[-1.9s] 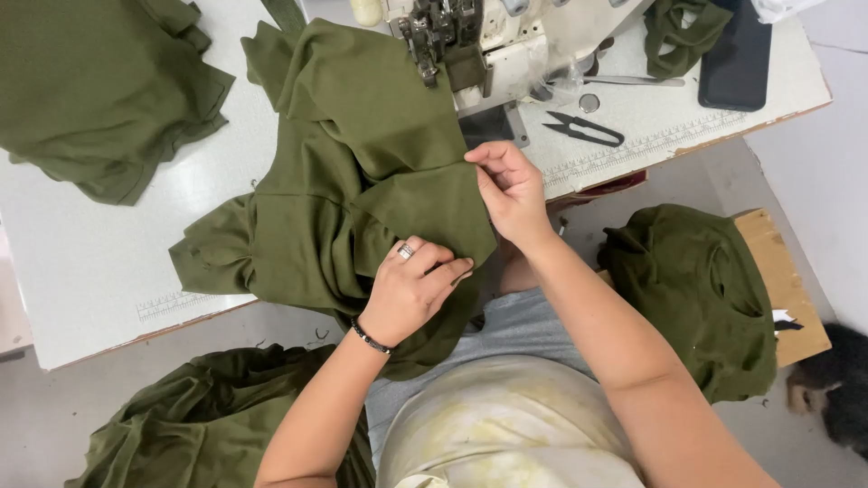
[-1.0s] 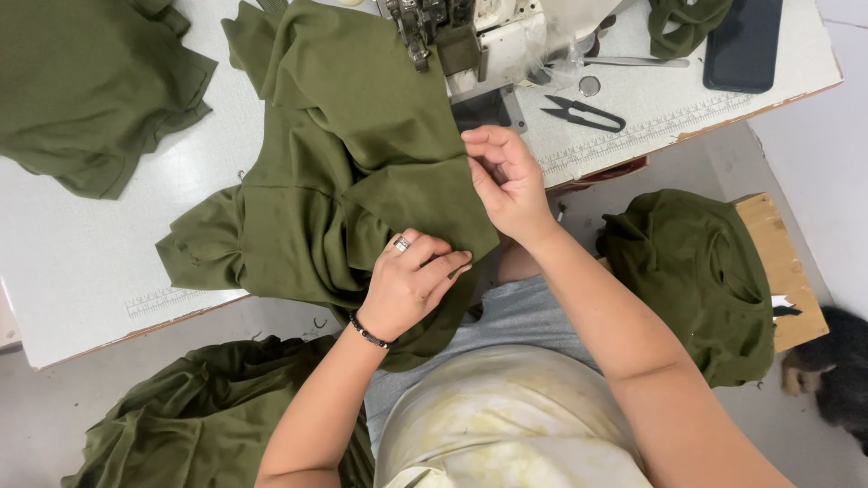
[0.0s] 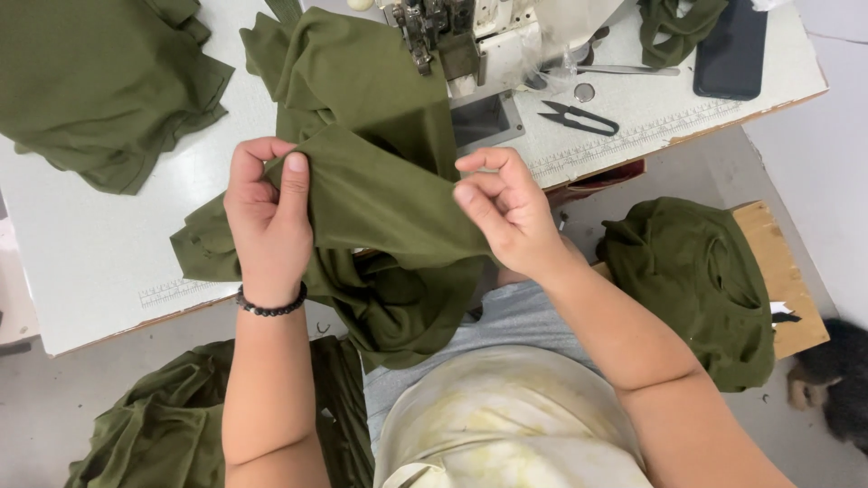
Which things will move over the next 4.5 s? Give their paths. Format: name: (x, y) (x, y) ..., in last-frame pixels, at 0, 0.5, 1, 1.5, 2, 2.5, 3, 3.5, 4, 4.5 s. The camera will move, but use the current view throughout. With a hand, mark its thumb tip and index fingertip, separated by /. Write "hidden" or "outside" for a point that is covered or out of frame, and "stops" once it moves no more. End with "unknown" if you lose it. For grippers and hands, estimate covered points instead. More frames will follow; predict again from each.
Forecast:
olive green T-shirt: (364, 197) (323, 177) (367, 200) (374, 192) (355, 181) (358, 182) (355, 181) (358, 193) (358, 195) (351, 204)
left hand: (285, 159)/(286, 156) (90, 213)/(63, 174) (392, 92)/(354, 66) (343, 51)/(353, 44) (468, 286)/(472, 275) (465, 290)/(469, 281) (465, 287)/(467, 278) (525, 309)/(527, 303) (531, 296)/(530, 292) unknown
right hand: (467, 192)/(463, 167) (471, 37)/(429, 40) (472, 165)/(462, 158) (444, 153)/(465, 122) (460, 155)/(477, 130) (472, 163)/(479, 145) (472, 168)/(486, 149) (474, 164)/(482, 142) (470, 171)/(476, 144) (473, 261)/(475, 255)

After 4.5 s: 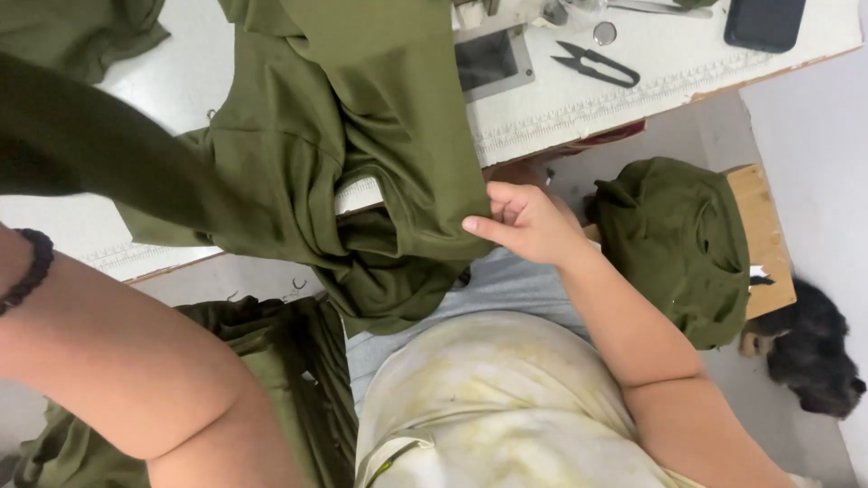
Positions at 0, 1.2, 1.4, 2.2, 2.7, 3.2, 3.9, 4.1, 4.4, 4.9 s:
olive green T-shirt: (332, 156) (333, 189) (334, 189) (329, 163) (336, 150) (337, 154) (336, 171) (332, 168) (330, 171) (324, 177)
right hand: (470, 225)/(472, 218) (476, 241)/(470, 203) (483, 243)/(475, 205) (454, 219)/(477, 149) (450, 202)/(458, 178) (459, 220)/(484, 187) (474, 234)/(497, 179) (476, 238)/(497, 186) (479, 243)/(498, 190) (479, 258)/(498, 203)

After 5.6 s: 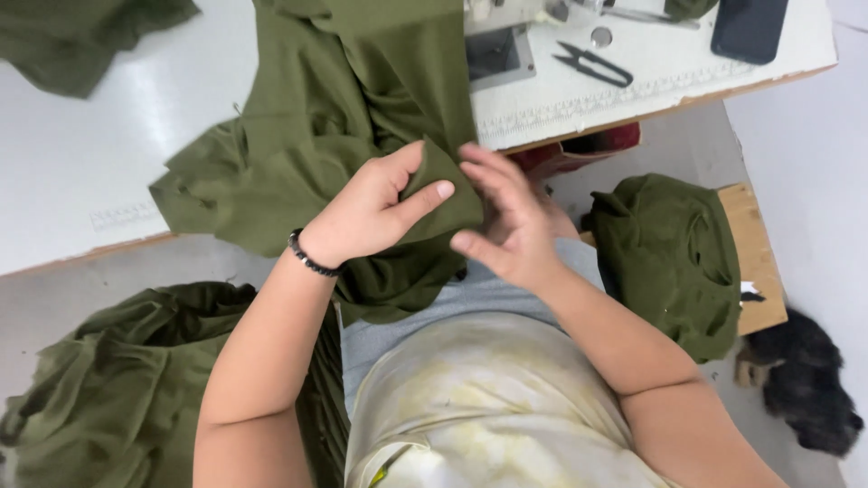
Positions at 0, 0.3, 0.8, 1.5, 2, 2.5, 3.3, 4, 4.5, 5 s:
olive green T-shirt: (339, 149) (352, 155) (372, 151) (345, 123) (375, 125) (369, 126) (383, 117) (336, 139) (252, 66) (270, 71)
left hand: (441, 186)/(445, 183) (287, 59)/outside outside outside outside outside outside (127, 188)/(132, 172) (337, 127)/(332, 87) outside
right hand: (450, 237)/(464, 165) (401, 262)/(418, 256) (476, 72)/(431, 50) (384, 109)/(399, 82) (430, 74)/(455, 107) (434, 104)/(432, 120) (444, 66)/(452, 80) (432, 238)/(396, 186) (391, 213)/(377, 136) (407, 135)/(398, 119)

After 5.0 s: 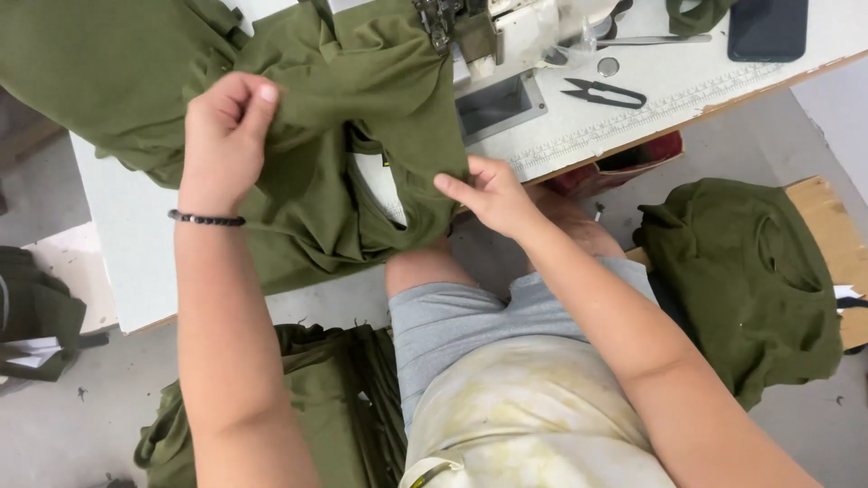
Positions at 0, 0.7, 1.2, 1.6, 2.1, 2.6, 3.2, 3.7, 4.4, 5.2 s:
olive green T-shirt: (325, 156) (338, 153) (345, 152) (351, 143) (353, 143) (348, 142) (358, 132) (354, 134) (378, 127) (372, 122)
left hand: (262, 87)/(268, 103) (296, 114)/(303, 120) (441, 239)/(445, 228) (452, 194)/(457, 197) (458, 146)/(453, 150) (454, 131)/(460, 129) (404, 169)/(410, 164) (433, 226)/(415, 225) (469, 192)/(482, 181) (484, 177)/(492, 170)
right hand: (440, 188)/(431, 175) (449, 160)/(440, 155) (482, 198)/(474, 207) (470, 151)/(456, 150) (457, 127)/(447, 119) (451, 215)/(442, 170) (457, 182)/(448, 168) (459, 136)/(454, 127) (470, 119)/(460, 109) (492, 182)/(497, 136)

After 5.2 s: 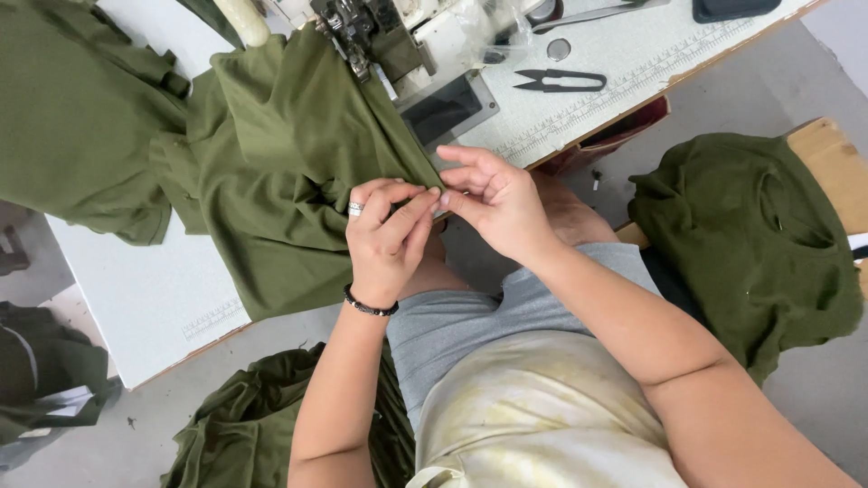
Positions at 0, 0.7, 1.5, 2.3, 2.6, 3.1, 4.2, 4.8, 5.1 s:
olive green T-shirt: (301, 165) (296, 164) (255, 167) (280, 200) (480, 227) (526, 256) hidden (509, 363) (338, 276)
left hand: (429, 201)/(435, 194) (446, 212)/(441, 195) (341, 76)/(345, 78) (485, 129)/(495, 125) (683, 430)/(705, 403) (436, 204)/(431, 249) unknown
right hand: (443, 200)/(439, 152) (444, 185)/(452, 144) (385, 86)/(413, 68) (464, 205)/(472, 183) (477, 222)/(463, 178) (708, 163)/(528, 127) unknown

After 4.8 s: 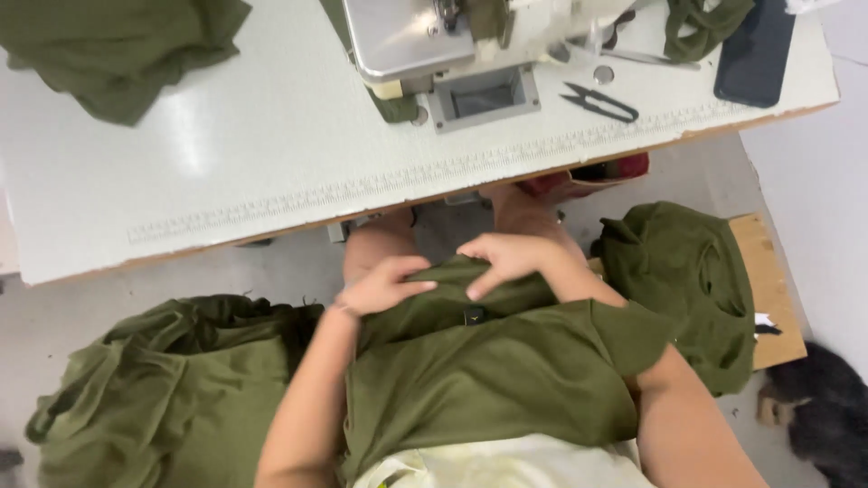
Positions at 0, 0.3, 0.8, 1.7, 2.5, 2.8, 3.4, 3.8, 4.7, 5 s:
olive green T-shirt: (481, 366) (369, 231) (374, 127) (301, 131) (341, 143) (347, 112) (391, 148) (380, 136) (381, 146) (381, 146)
left hand: (431, 287)/(423, 282) (183, 145)/(189, 137) (404, 1)/outside outside (257, 85)/(199, 69) outside (445, 65)/(431, 53) outside (416, 50)/(404, 50) (405, 47)/(406, 54)
right hand: (470, 304)/(457, 279) (508, 192)/(505, 172) (475, 56)/(498, 31) (424, 197)/(425, 155) (414, 159)/(412, 152) (468, 144)/(519, 45) (442, 133)/(490, 88) (428, 148)/(473, 169) (418, 207)/(431, 218) (427, 202)/(442, 220)

